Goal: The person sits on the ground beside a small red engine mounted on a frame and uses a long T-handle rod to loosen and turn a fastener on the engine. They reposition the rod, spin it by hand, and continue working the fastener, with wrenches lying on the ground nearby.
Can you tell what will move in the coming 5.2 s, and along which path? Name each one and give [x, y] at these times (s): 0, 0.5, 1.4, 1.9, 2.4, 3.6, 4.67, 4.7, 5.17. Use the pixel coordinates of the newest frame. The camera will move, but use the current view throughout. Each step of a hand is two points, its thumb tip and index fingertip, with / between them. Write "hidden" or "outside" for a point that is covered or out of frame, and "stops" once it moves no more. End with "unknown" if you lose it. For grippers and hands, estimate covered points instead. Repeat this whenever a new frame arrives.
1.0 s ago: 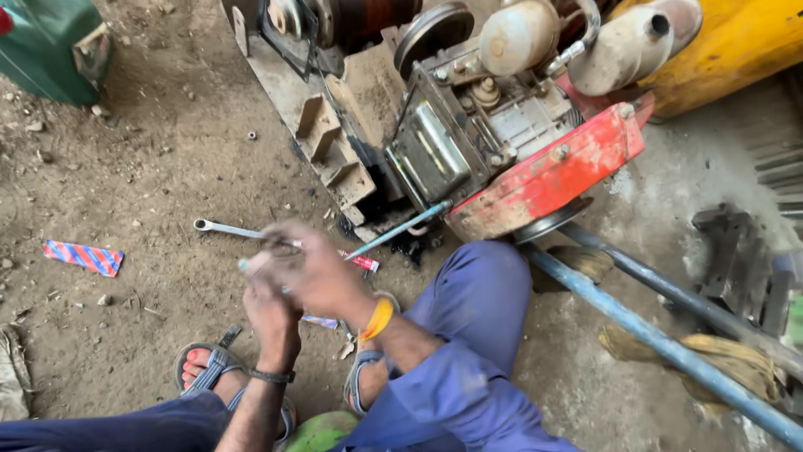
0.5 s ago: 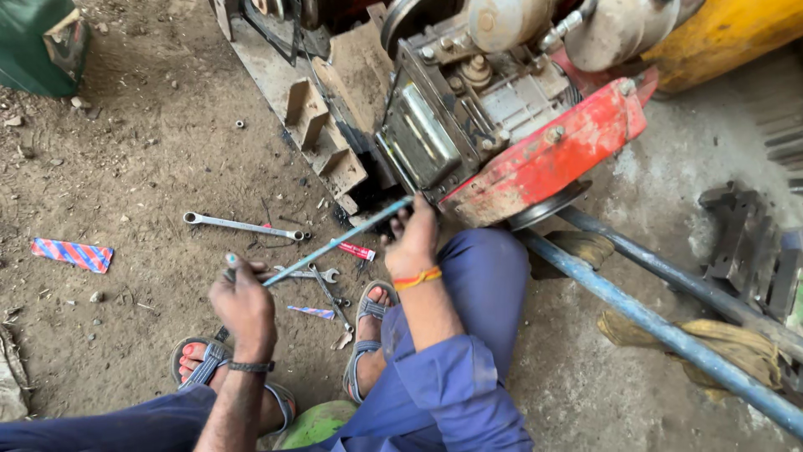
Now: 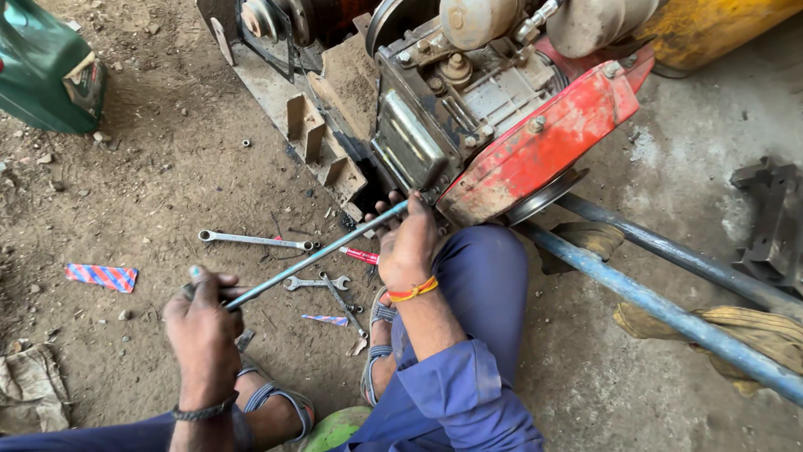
long blue T-handle socket wrench: [324, 252] [350, 250] [357, 236] [357, 241] [356, 246] [319, 246] [337, 238] [340, 235] [349, 231]
left hand: [200, 269]/[233, 286] [256, 280]/[279, 291] [253, 261]/[271, 277] [225, 280]/[265, 278] [225, 285]/[246, 285] [183, 278]/[214, 274] [239, 246]/[265, 254] [243, 245]/[268, 254] [256, 238]/[266, 246]
right hand: [417, 194]/[408, 191] [433, 183]/[417, 175] [357, 220]/[386, 234] [218, 233]/[220, 249] [220, 248]/[222, 258] [144, 298]/[164, 303] [333, 214]/[330, 223] [350, 209]/[346, 222] [374, 206]/[354, 219]

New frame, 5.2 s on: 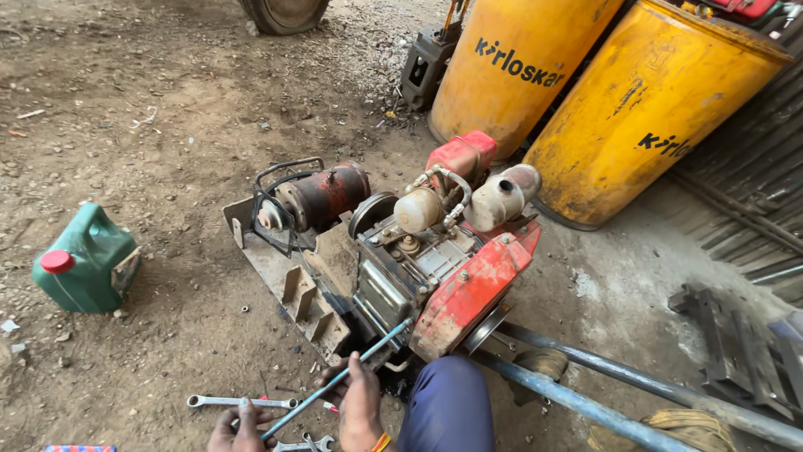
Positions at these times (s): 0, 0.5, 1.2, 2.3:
long blue T-handle socket wrench: [334, 382] [298, 399] [290, 451] [280, 406]
right hand: [357, 354]/[339, 367] [290, 391]/[283, 407] [273, 450]/outside [286, 435]/[286, 430]

